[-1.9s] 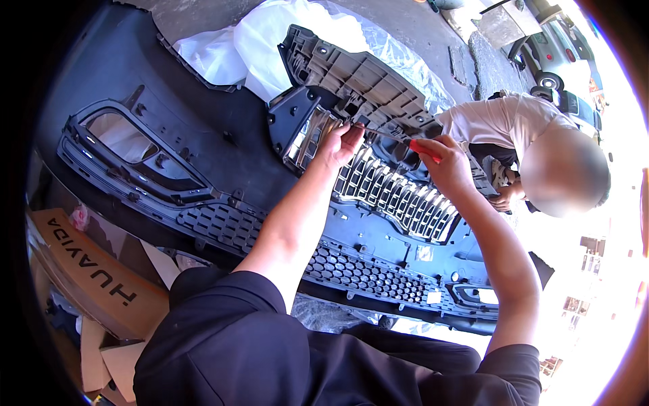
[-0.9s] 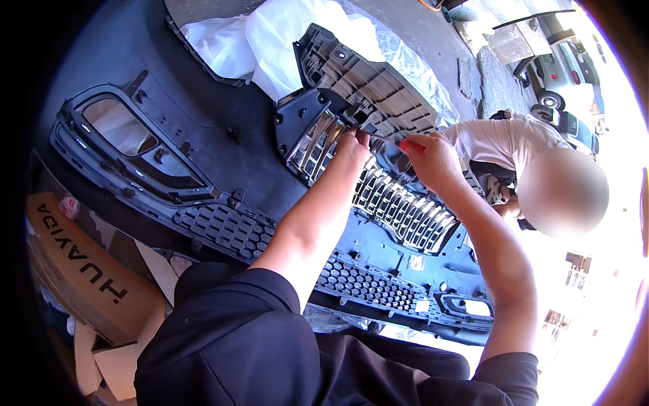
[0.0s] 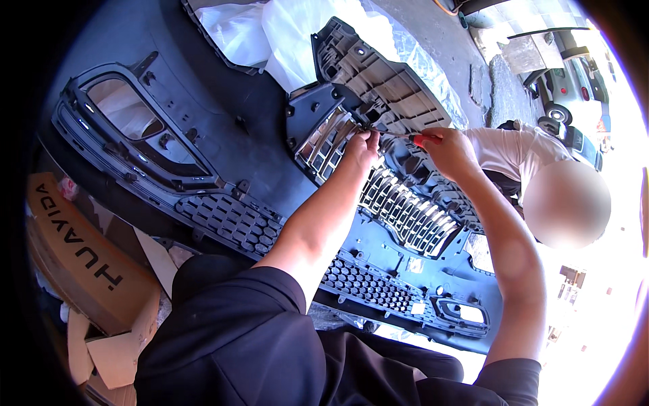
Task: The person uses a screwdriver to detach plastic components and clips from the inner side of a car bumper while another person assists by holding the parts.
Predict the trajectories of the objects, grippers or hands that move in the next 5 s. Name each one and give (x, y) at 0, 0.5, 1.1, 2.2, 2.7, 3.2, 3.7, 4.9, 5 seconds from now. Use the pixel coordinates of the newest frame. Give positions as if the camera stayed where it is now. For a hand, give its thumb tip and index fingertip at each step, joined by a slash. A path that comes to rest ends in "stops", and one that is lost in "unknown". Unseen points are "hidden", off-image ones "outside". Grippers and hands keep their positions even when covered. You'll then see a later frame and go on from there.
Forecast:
red-handled screwdriver: (417, 139) (417, 135) (415, 129) (413, 113) (412, 118) (417, 127) (418, 130) (426, 132) (423, 129)
left hand: (365, 129)/(365, 126) (367, 128)/(367, 127) (368, 127)/(364, 125) (371, 133)/(368, 127) (317, 72)/(290, 55) (341, 105)/(315, 95) (342, 105)/(317, 103) stops
right hand: (426, 140)/(423, 135) (424, 136)/(419, 132) (422, 125)/(424, 127) (413, 106)/(420, 99) (412, 122)/(415, 111) (417, 122)/(420, 122) (418, 130)/(429, 135) (434, 117)/(441, 130) (432, 119)/(440, 120)

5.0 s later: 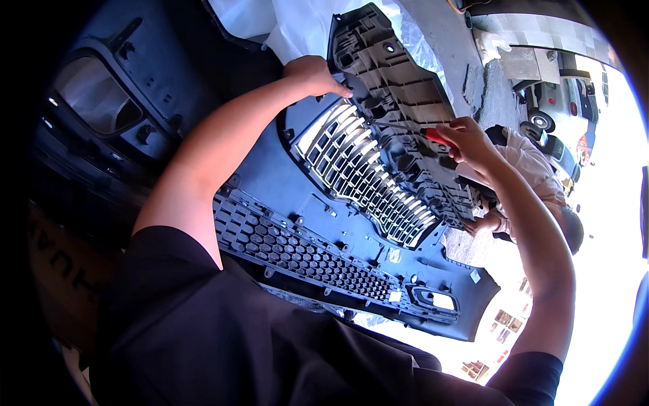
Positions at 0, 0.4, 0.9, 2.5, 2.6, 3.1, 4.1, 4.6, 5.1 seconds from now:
red-handled screwdriver: (429, 134) (429, 136) (429, 125) (426, 123) (428, 122) (431, 125) (447, 197) (428, 212) (419, 228)
left hand: (347, 97)/(319, 89) (347, 95)/(319, 86) (348, 95)/(319, 87) (339, 84)/(324, 69) (346, 89)/(339, 85) (354, 118)/(357, 111) (359, 115)/(356, 112) (360, 114)/(358, 110) (369, 109)/(370, 108)
right hand: (441, 128)/(446, 127) (444, 128)/(447, 136) (440, 115)/(445, 122) (435, 119)/(440, 121) (433, 120)/(436, 115) (426, 123)/(434, 119) (451, 206)/(458, 197) (434, 220)/(439, 213) (425, 237)/(430, 229)

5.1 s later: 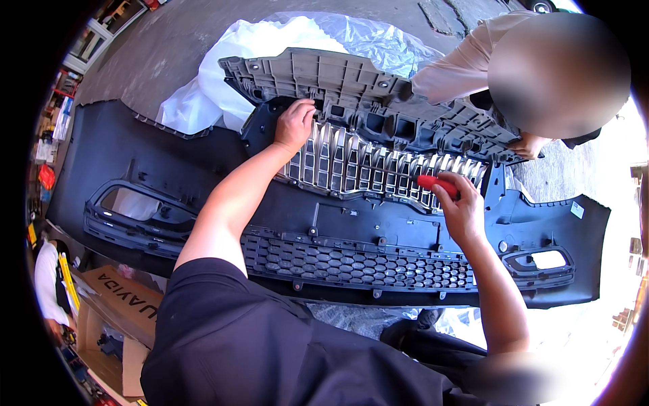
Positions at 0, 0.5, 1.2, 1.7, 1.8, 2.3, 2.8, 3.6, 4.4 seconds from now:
red-handled screwdriver: (424, 182) (411, 207) (439, 221) (455, 219) (451, 220) (441, 162) (407, 136) (369, 114) (336, 89)
left hand: (313, 109)/(312, 108) (308, 123)/(306, 119) (339, 225)/(341, 223) (371, 205)/(370, 204) (369, 206)/(366, 206) (364, 134)/(370, 135) (339, 125)/(346, 124) (335, 124)/(339, 117) (336, 119)/(338, 115)
right hand: (436, 188)/(441, 177) (425, 213)/(430, 203) (455, 214)/(456, 215) (468, 214)/(472, 212) (464, 217)/(467, 213) (456, 163)/(457, 162) (423, 134)/(429, 128) (378, 119)/(379, 107) (340, 89)/(337, 79)

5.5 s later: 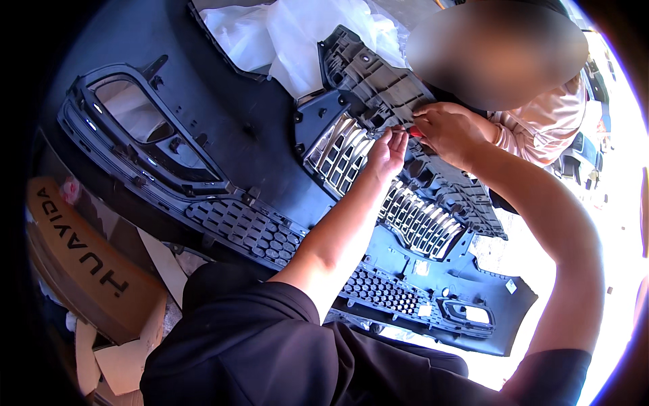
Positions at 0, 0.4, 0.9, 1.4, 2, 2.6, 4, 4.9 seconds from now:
left hand: (386, 127)/(393, 127) (391, 129)/(396, 127) (392, 132)/(401, 130) (392, 130)/(399, 127) (391, 133)/(397, 130) (395, 129)/(401, 126) (393, 126)/(398, 127) (353, 103)/(323, 109)
right hand: (418, 136)/(413, 127) (419, 126)/(412, 113) (416, 139)/(420, 133) (416, 137)/(399, 123) (417, 134)/(418, 137) (414, 126)/(420, 127) (415, 131)/(411, 120) (408, 125)/(416, 129)

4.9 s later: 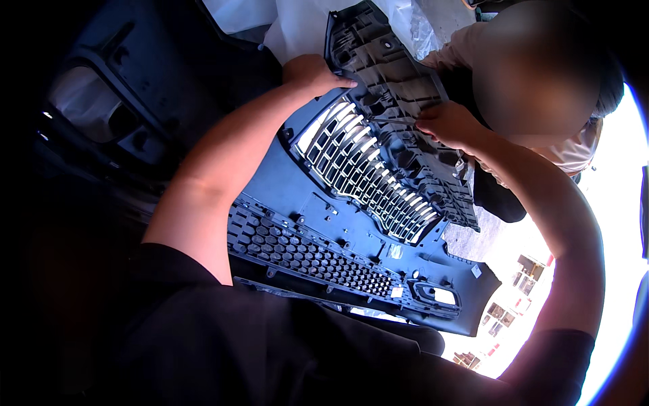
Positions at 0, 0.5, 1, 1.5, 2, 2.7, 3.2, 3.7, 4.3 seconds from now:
red-handled screwdriver: (420, 125) (422, 131) (425, 132) (427, 123) (430, 134) (427, 137) (425, 131) stops
right hand: (414, 124)/(419, 128) (434, 142)/(420, 129) (430, 133)/(422, 116) (428, 136)/(424, 124) (429, 135)/(424, 119) (429, 142)/(424, 123) (421, 132)/(418, 113) (423, 130)/(429, 129) (422, 138)/(427, 123)

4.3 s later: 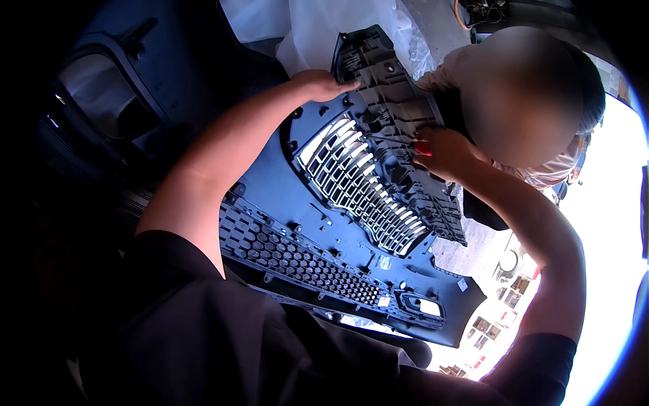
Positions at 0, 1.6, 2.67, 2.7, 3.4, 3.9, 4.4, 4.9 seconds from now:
red-handled screwdriver: (419, 148) (393, 271) (314, 107) (310, 107) (296, 106) (290, 106) (293, 111) (299, 117)
left hand: (358, 89)/(327, 96) (325, 81)/(302, 68) (326, 117)/(322, 106) (321, 118)/(316, 107) (306, 115)/(302, 107) (302, 113)/(298, 106) (304, 118)/(301, 110) (309, 125)/(306, 115)
right hand: (417, 155)/(423, 141) (393, 278)/(395, 268) (382, 200)/(378, 188) (381, 199)/(377, 188) (390, 196)/(387, 182) stops

